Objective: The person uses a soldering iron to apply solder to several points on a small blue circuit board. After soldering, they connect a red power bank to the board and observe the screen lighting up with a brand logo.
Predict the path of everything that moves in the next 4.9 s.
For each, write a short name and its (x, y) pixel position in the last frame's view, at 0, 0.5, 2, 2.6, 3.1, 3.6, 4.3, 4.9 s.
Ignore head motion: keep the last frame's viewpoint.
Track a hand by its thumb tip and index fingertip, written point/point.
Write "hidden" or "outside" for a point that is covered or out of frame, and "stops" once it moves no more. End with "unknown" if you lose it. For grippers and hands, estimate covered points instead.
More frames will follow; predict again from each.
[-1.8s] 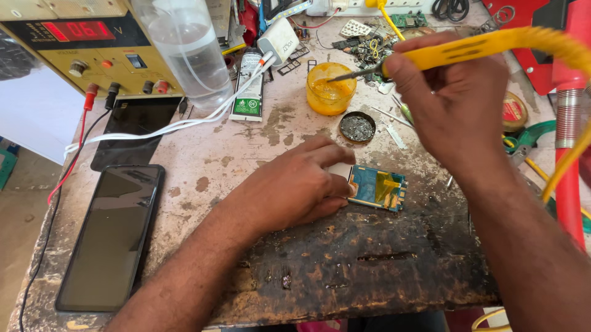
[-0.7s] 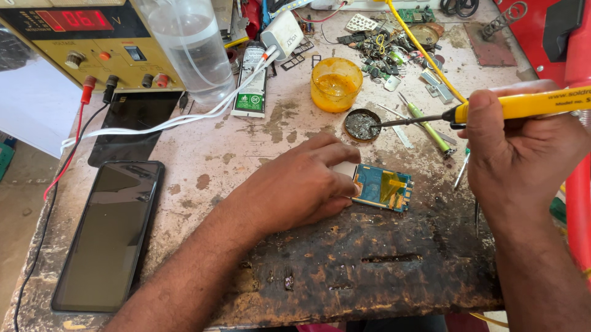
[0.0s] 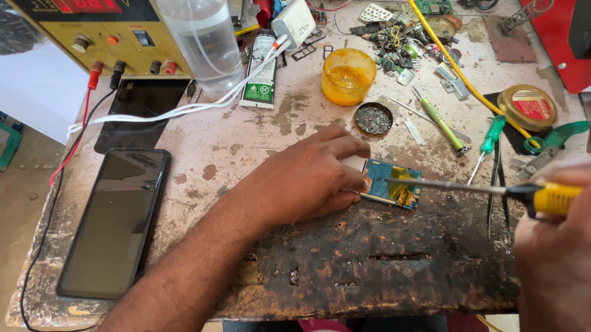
yellow soldering iron: (549, 198) (521, 203) (491, 155) (442, 163) (437, 164) stops
right hand: (543, 168)/(542, 169) (517, 171)/(530, 168) (422, 210)/(469, 176) (395, 212)/(423, 180) (393, 212)/(418, 182) stops

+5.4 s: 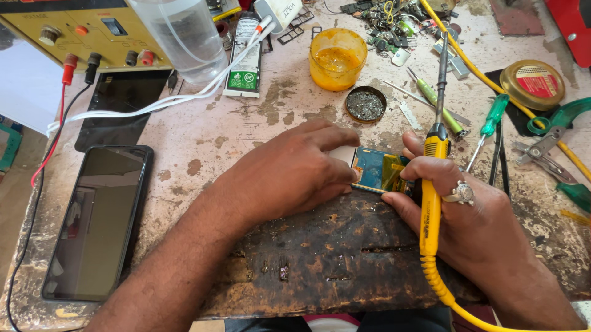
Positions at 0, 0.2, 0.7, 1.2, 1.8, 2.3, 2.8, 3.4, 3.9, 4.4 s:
yellow soldering iron: (436, 152) (435, 151) (434, 150) (431, 150) (433, 151) (434, 152) (434, 152) (433, 151) (435, 151) (458, 163)
right hand: (389, 204)/(417, 172) (388, 203)/(416, 171) (388, 202)/(415, 170) (387, 203)/(414, 171) (389, 203)/(415, 172) (389, 203)/(414, 171) (388, 205)/(416, 171) (389, 204)/(416, 171) (386, 204)/(415, 169) (560, 171)/(543, 174)

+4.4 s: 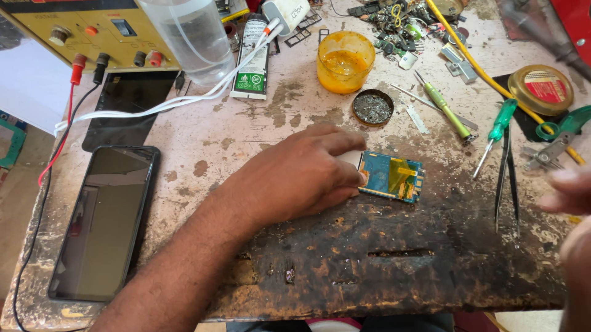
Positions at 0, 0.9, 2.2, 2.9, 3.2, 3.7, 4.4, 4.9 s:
yellow soldering iron: (464, 167) (516, 192) (505, 192) (501, 184) (504, 181) (510, 181) (508, 186) (512, 183)
right hand: (567, 176)/(550, 180) (527, 185)/(517, 181) (519, 195)/(510, 186) (520, 184)/(510, 180) (522, 178)/(509, 177) (534, 178)/(517, 181) (532, 189)/(515, 187) (537, 184)/(511, 185)

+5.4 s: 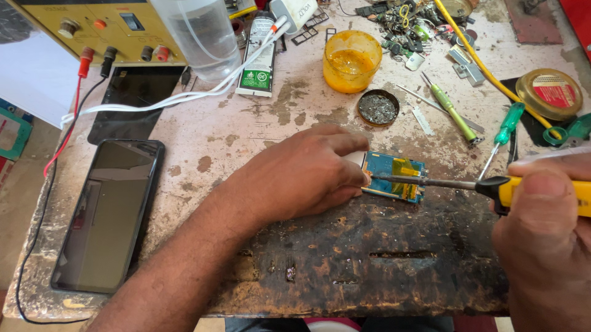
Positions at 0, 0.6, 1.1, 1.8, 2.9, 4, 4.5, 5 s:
right hand: (537, 187)/(517, 188) (539, 190)/(518, 192) (540, 196)/(519, 194) (541, 193)/(521, 189) (533, 205)/(520, 200) stops

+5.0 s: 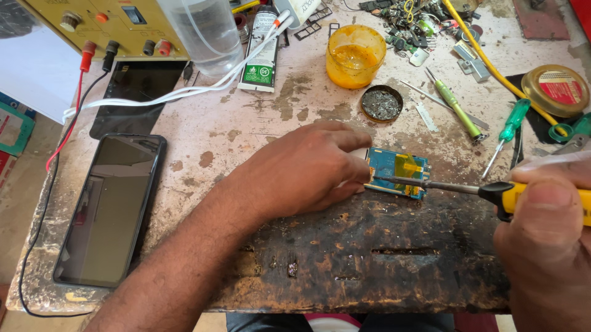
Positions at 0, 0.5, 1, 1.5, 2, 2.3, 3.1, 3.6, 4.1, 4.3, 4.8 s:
right hand: (535, 203)/(523, 199) (536, 194)/(524, 196) (538, 196)/(526, 195) (543, 197)/(527, 198) (546, 199)/(528, 199) (545, 199)/(529, 199) (537, 199)/(526, 198) (533, 197)/(527, 198) (530, 207)/(526, 208) (525, 192)/(520, 192) (529, 202)/(520, 201)

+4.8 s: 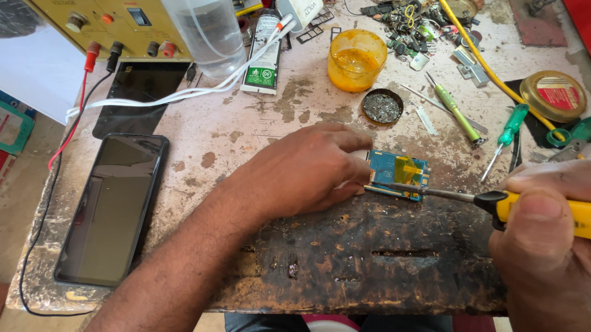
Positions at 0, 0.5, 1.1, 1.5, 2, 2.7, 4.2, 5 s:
yellow soldering iron: (510, 207) (506, 206) outside outside outside outside outside (550, 149)
yellow plastic flux cup: (356, 61) (356, 61) (356, 61) (356, 61) (356, 61) (344, 53) (343, 62) (343, 62)
left hand: (360, 191)/(364, 181) (359, 193)/(362, 182) (352, 194)/(357, 158) (357, 150)/(351, 135) (306, 61)/(294, 55) (334, 87)/outside (374, 56)/(371, 60) (440, 144)/(439, 137)
right hand: (527, 206)/(518, 204) (523, 205)/(520, 200) outside/(575, 172) outside/(586, 193) outside outside outside (480, 166)/(533, 155)

